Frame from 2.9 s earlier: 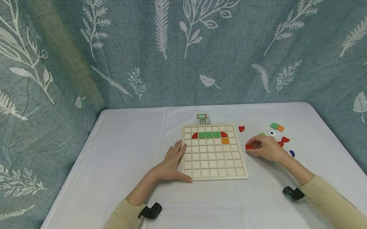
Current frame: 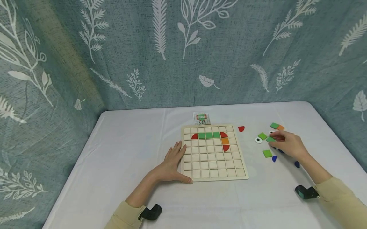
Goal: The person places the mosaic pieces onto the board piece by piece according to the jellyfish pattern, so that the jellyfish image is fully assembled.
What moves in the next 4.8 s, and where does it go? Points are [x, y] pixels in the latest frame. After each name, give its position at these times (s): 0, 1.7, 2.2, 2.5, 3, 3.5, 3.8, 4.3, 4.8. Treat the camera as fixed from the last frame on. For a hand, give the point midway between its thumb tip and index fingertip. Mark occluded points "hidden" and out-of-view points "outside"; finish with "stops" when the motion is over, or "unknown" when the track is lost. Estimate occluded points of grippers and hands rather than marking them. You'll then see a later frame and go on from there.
green square tile: [271, 140] [219, 149] stops
lime green square tile: [267, 153] [267, 153] [267, 153] [267, 153] [268, 153] [260, 153] [259, 153] [234, 149] [216, 149]
right hand: [259, 138] [210, 148] [216, 144] [233, 140] [255, 150] [249, 152] [248, 152] [225, 148] [207, 149]

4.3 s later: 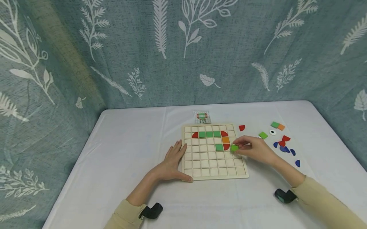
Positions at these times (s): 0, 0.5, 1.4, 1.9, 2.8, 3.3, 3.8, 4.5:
lime green square tile: [235, 148] [216, 148] [211, 148] stops
green square tile: [275, 125] [275, 125] [275, 125] [275, 125] [275, 125] [275, 125] [272, 124] [234, 134]
right hand: [225, 147] [208, 148] [203, 147] [217, 141] [262, 127] [267, 124] [262, 123] [225, 134]

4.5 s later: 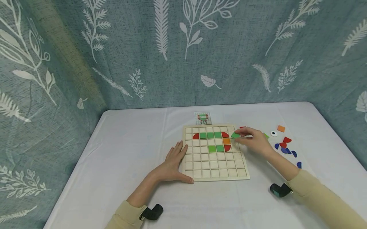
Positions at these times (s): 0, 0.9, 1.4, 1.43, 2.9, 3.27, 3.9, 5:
green square tile: [235, 135] [207, 150] stops
red quarter-circle tile: [283, 145] [283, 145] [283, 145] [283, 145] hidden [284, 145] [279, 144] [254, 142]
right hand: [226, 135] [200, 150] [197, 149] [197, 149] [260, 138] [273, 140] [269, 144] [246, 143]

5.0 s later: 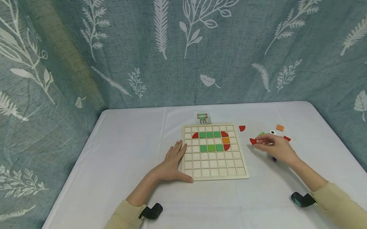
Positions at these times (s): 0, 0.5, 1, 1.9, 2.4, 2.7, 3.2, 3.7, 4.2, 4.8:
red quarter-circle tile: [253, 141] [222, 144] [200, 149] [196, 148] stops
orange square tile: [280, 128] [280, 128] [280, 128] [280, 128] [280, 128] [280, 128] [280, 127] [280, 127] [279, 128] [248, 129]
right hand: [245, 142] [215, 145] [194, 149] [189, 148] [202, 142] [221, 140] [255, 130] [271, 126] [271, 127] [240, 128]

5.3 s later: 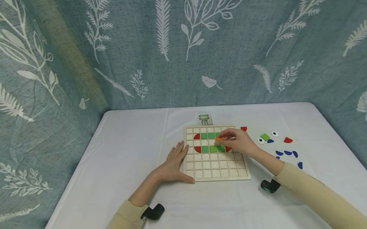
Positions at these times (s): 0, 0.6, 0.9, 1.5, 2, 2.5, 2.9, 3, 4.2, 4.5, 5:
orange square tile: [218, 139] [198, 144] stops
right hand: [211, 138] [191, 143] [189, 143] [191, 142] [213, 137] [241, 138] [252, 139] [252, 139] [246, 143] stops

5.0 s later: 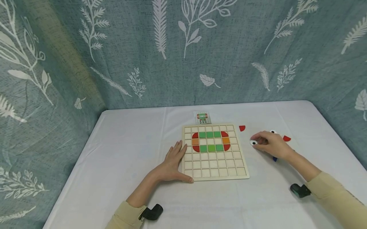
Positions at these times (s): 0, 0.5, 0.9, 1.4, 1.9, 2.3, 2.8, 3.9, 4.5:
round white eye tile: [253, 142] [233, 140] [220, 140] stops
round white eye tile: [274, 132] [274, 132] [274, 132] [274, 132] [274, 132] [273, 132] [273, 132] [268, 129] [256, 128]
right hand: [243, 142] [224, 140] [211, 141] [211, 140] [233, 132] [257, 130] [262, 130] [258, 128] [246, 126]

